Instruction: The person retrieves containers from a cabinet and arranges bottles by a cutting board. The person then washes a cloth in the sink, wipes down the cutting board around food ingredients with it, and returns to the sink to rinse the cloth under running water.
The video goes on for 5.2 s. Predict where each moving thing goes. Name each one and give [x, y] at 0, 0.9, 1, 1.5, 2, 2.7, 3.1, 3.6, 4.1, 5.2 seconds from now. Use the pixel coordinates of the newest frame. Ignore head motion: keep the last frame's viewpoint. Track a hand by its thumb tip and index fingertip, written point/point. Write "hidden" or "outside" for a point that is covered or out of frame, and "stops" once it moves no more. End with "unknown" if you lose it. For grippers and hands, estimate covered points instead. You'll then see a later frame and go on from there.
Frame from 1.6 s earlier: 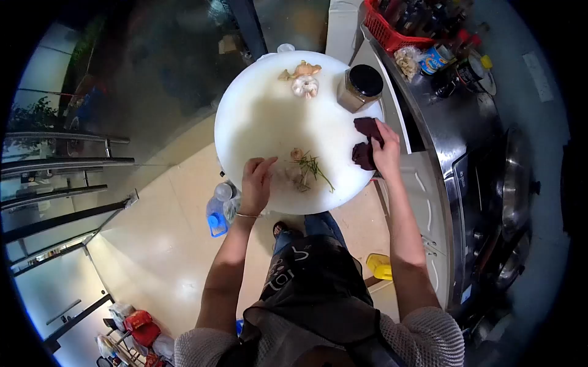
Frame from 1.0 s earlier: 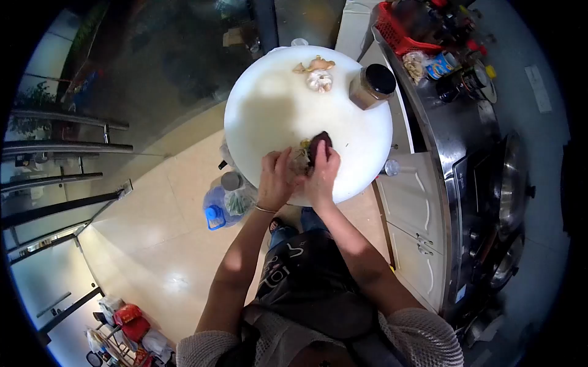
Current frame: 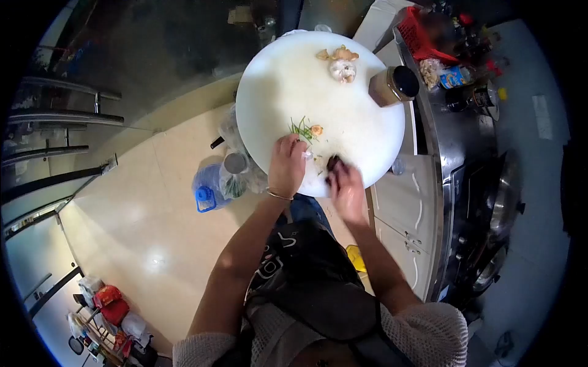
dark maroon cloth: [334, 167] [332, 183] [325, 171] [316, 159] [322, 183] [356, 167] [332, 163] [337, 144] [314, 169] [282, 141]
pile of scallion scraps and garlic peels: [305, 136] [304, 136] [304, 135] [303, 135] [303, 135] [304, 135] [303, 135] [303, 135] [303, 135] [281, 163]
left hand: [301, 156]/[304, 146] [301, 156]/[303, 144] [301, 156]/[303, 145] [298, 156]/[302, 145] [297, 154]/[300, 144] [297, 157]/[301, 144] [299, 158]/[301, 145] [297, 158]/[299, 146] [299, 157]/[300, 141] [271, 173]/[263, 157]
right hand: [335, 173]/[341, 162] [340, 182]/[338, 170] [330, 171]/[328, 159] [323, 168]/[320, 160] [329, 182]/[325, 174] [349, 176]/[360, 146] [338, 157]/[337, 148] [337, 149]/[335, 145] [321, 165]/[317, 160] [294, 144]/[281, 137]

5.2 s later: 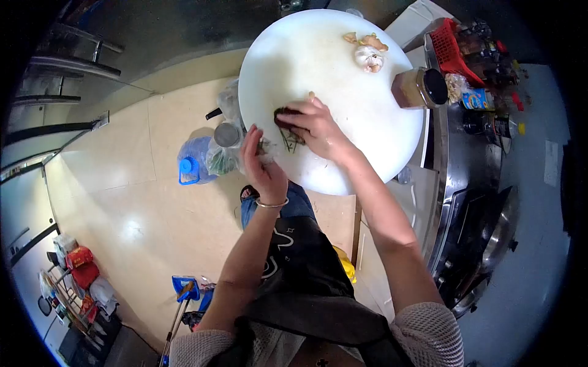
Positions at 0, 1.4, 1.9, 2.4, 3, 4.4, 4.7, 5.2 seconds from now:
dark maroon cloth: [287, 118] [246, 181] [177, 363] outside [152, 345] [212, 196] [254, 51] [339, 167]
pile of scallion scraps and garlic peels: [280, 144] [243, 199] [183, 365] hidden hidden hidden hidden hidden
left hand: [266, 153]/[261, 132] [231, 203]/[232, 178] [183, 365]/[180, 362] [212, 362]/[212, 363] [162, 349]/[159, 335] [200, 164]/[194, 149] [170, 203]/[167, 191] [199, 225]/[197, 214]
right hand: [299, 125]/[286, 113] [252, 200]/[243, 185] [184, 363]/[178, 364] outside [147, 343]/[146, 342] [224, 193]/[225, 179] [252, 59]/[257, 47] [333, 166]/[323, 152]

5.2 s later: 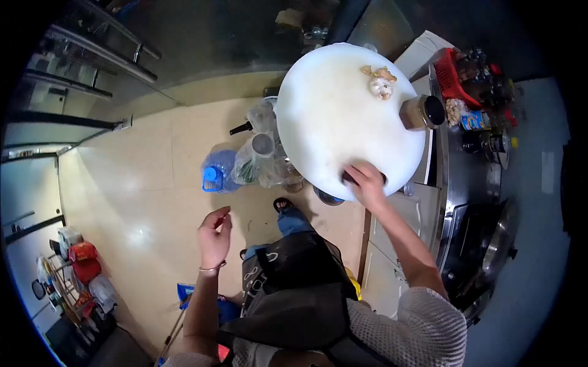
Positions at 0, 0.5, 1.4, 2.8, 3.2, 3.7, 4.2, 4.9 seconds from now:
dark maroon cloth: [355, 176] [337, 155] [326, 154] [296, 178] [230, 347] outside outside outside
left hand: [233, 216]/[232, 207] [300, 159]/[283, 141] [295, 159]/[287, 150] [221, 334]/[217, 327] outside outside outside outside
right hand: [350, 175]/[343, 163] [338, 160]/[330, 149] [329, 154]/[319, 146] [297, 180]/[292, 173] [222, 349]/[225, 348] outside outside outside

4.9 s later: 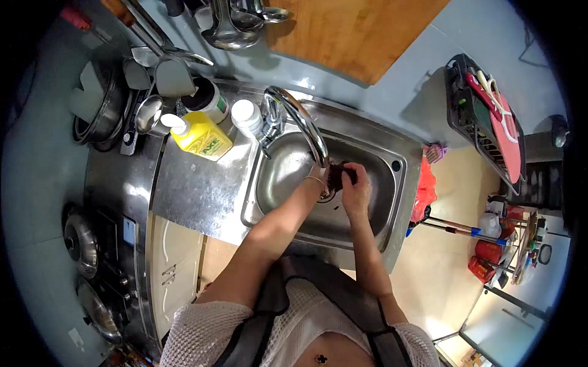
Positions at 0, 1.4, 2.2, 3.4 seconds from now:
dark maroon cloth: [340, 176] [316, 178] [317, 176] [302, 213]
chrome faucet lever: [266, 150] [266, 150] [266, 145] [255, 164]
left hand: [331, 161]/[336, 166] [322, 149]/[329, 153] [272, 145]/[277, 147] [289, 201]/[294, 199]
right hand: [345, 174]/[347, 165] [320, 174]/[309, 176] [319, 170]/[313, 172] [298, 223]/[297, 207]

